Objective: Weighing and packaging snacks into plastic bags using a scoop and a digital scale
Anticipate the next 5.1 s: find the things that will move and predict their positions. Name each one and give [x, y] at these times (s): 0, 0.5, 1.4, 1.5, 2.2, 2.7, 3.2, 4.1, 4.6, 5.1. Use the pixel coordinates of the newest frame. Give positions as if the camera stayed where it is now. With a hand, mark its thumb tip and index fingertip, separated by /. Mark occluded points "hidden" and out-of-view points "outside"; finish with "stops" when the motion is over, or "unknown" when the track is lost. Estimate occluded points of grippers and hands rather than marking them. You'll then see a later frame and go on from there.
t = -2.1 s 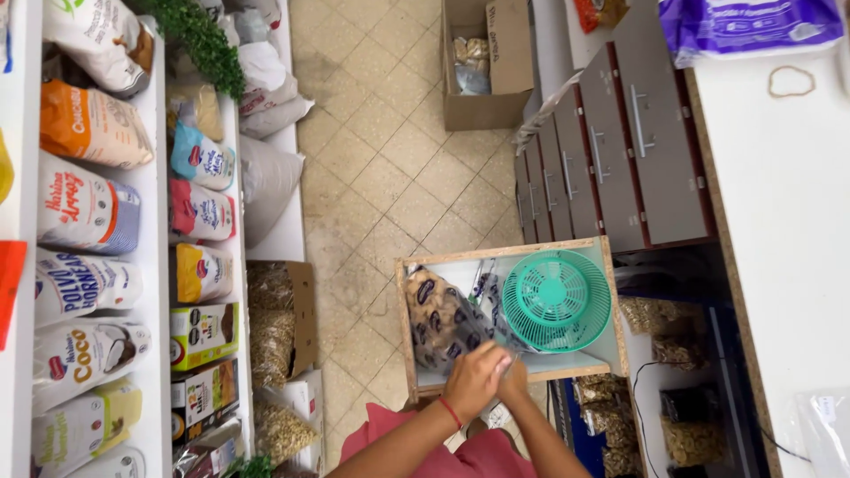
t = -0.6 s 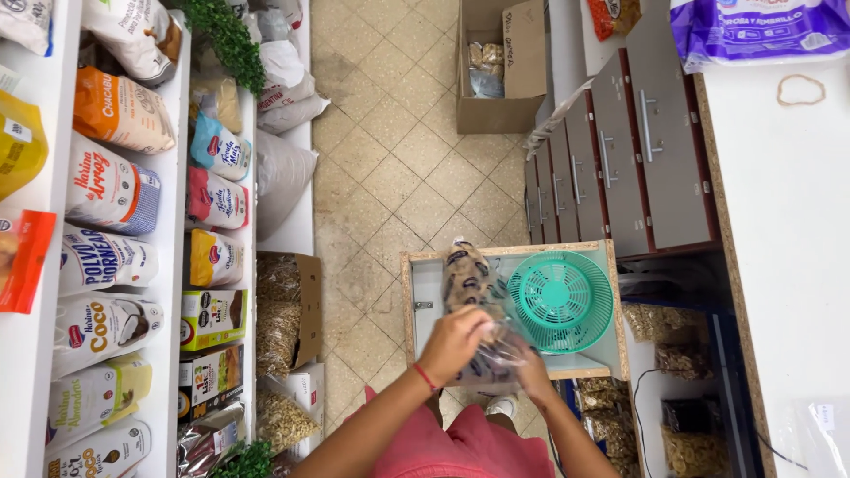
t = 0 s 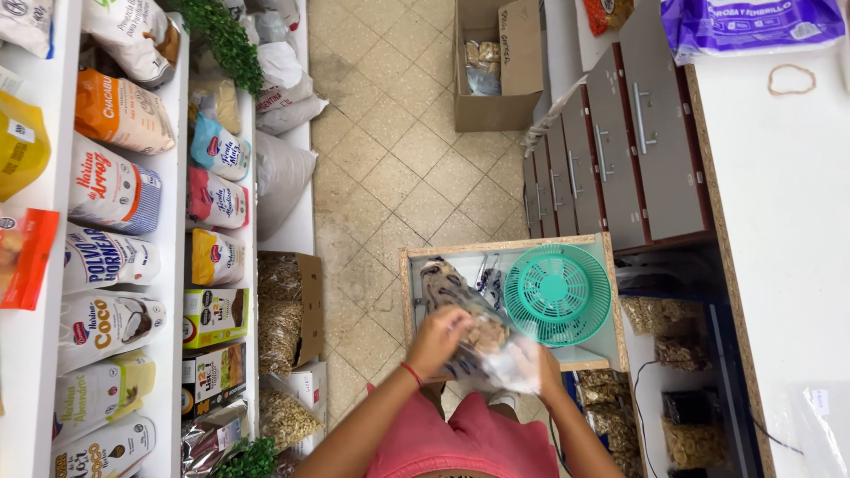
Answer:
black plastic scoop: [486, 337] [478, 327] [555, 357] [567, 363] [508, 369] [493, 338] [523, 354] outside outside outside
small clear plastic bag: [499, 361] [423, 295] [453, 317] [452, 319] [456, 347] [463, 342] [465, 304] outside outside outside
left hand: [471, 323]/[471, 328] [407, 288]/[408, 293] [454, 290]/[456, 289] [464, 291]/[453, 288] [454, 328]/[486, 297] [453, 335]/[477, 292] [462, 330]/[471, 290] outside unknown
right hand: [503, 367]/[509, 339] [505, 336]/[506, 344] [581, 375]/[577, 383] [591, 382]/[593, 396] [544, 377]/[551, 399] [521, 335]/[533, 346] [554, 345]/[568, 353] outside outside outside

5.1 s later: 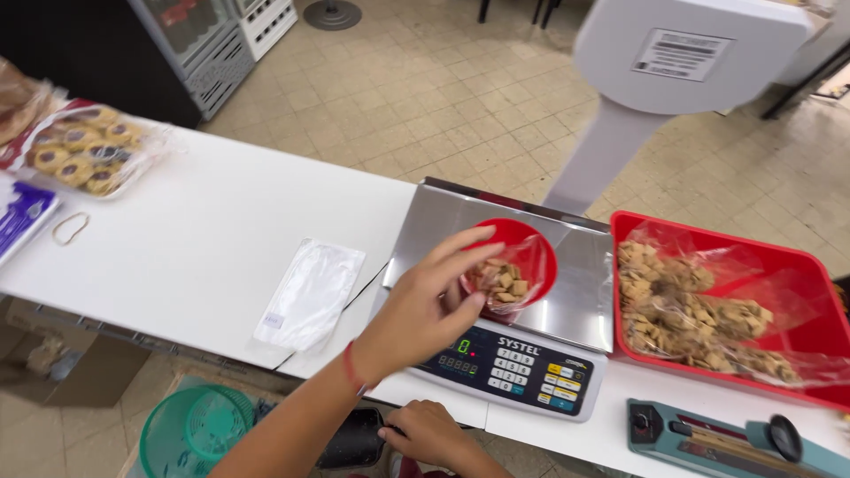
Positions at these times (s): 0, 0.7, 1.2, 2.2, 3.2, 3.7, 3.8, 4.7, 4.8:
large blue-printed snack bag: outside outside outside outside outside [203, 244] [213, 249] [230, 252] [230, 252]
black plastic scoop: [353, 439] outside outside hidden [221, 415] [234, 264] [242, 259] [341, 331] [374, 370]
left hand: [478, 295]/[503, 252] outside outside outside outside/[16, 368] [137, 245]/[186, 188] [147, 241]/[198, 186] [147, 281]/[150, 257] [206, 275]/[209, 246]
right hand: [383, 432]/[403, 438] outside outside outside [282, 445]/[295, 408] [261, 294]/[274, 276] [261, 289]/[276, 272] [373, 384]/[385, 358] [408, 427]/[426, 400]

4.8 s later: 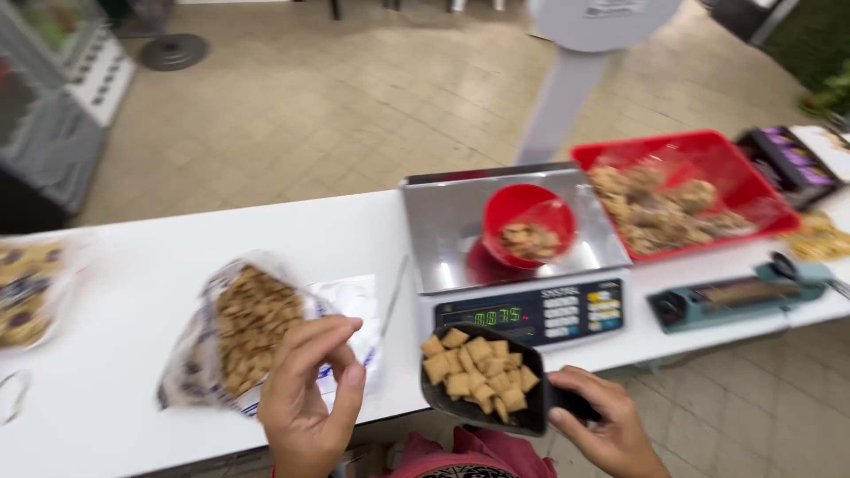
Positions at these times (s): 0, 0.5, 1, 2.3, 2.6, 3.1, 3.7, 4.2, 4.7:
black plastic scoop: [487, 380] [706, 317] [648, 244] [684, 250] [682, 254] [639, 235] [637, 241] [641, 246] [663, 252]
small clear plastic bag: [534, 235] [545, 240] [548, 241] [577, 213] [577, 213] [570, 217] stops
left hand: [355, 363]/[347, 332] [598, 219]/[605, 221] [551, 231]/[574, 204] [508, 237]/[512, 206] [517, 237]/[521, 205] [531, 247]/[548, 218] [528, 244]/[544, 217] [528, 241]/[544, 212] [513, 244]/[526, 218]
right hand: [551, 413]/[550, 381] [779, 373]/[783, 344] [723, 281]/[721, 250] [759, 283]/[751, 257] [762, 284]/[749, 257] [713, 270]/[713, 238] [707, 277]/[707, 248] [713, 280]/[711, 251] [723, 290]/[725, 262]

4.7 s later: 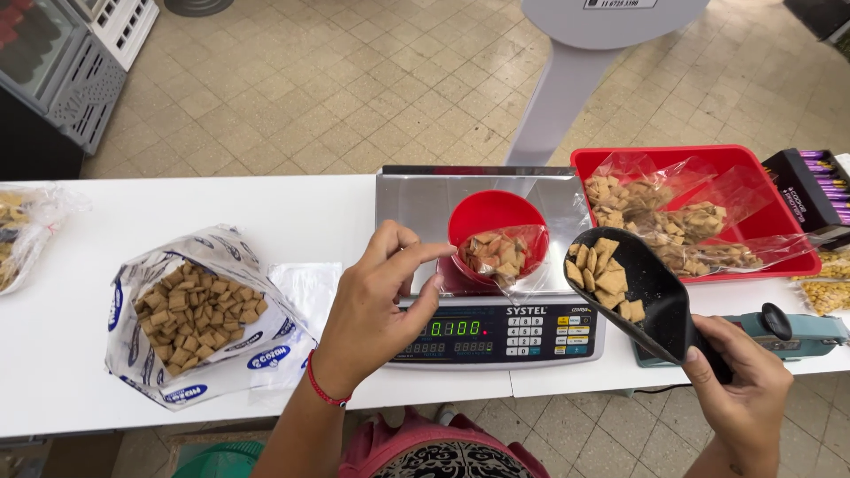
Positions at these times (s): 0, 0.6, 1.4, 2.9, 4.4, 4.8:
black plastic scoop: [632, 292] [669, 311] [705, 344] [574, 349] [391, 382] [393, 370]
small clear plastic bag: [502, 255] [526, 260] [706, 139] hidden hidden hidden
left hand: [436, 276]/[453, 249] [528, 311]/[532, 212] [739, 100]/[710, 105] [360, 364]/[351, 361] [298, 371]/[303, 371] [271, 391]/[275, 397]
right hand: [688, 347]/[697, 315] [728, 363]/[732, 333] [751, 406]/[759, 380] [640, 343]/[618, 333] [434, 416]/[441, 392] [433, 409]/[441, 384]

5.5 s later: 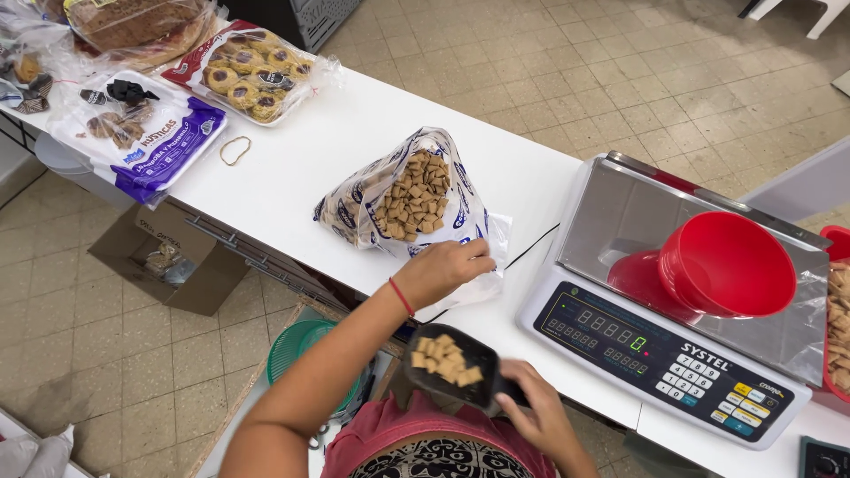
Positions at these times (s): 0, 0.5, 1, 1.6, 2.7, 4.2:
black plastic scoop: [454, 368] [417, 320] [414, 284] stops
small clear plastic bag: [481, 272] [481, 284] [323, 320] [443, 385] [471, 451] [388, 443]
left hand: [460, 262]/[481, 265] [486, 282]/[488, 280] [284, 324]/[282, 305] [448, 436]/[442, 338] [449, 421]/[445, 460] [385, 412]/[383, 415]
right hand: [498, 395]/[492, 375] [443, 326]/[439, 302] [450, 308]/[457, 299] [471, 372]/[465, 373] [491, 441]/[490, 449] [452, 322]/[460, 292]

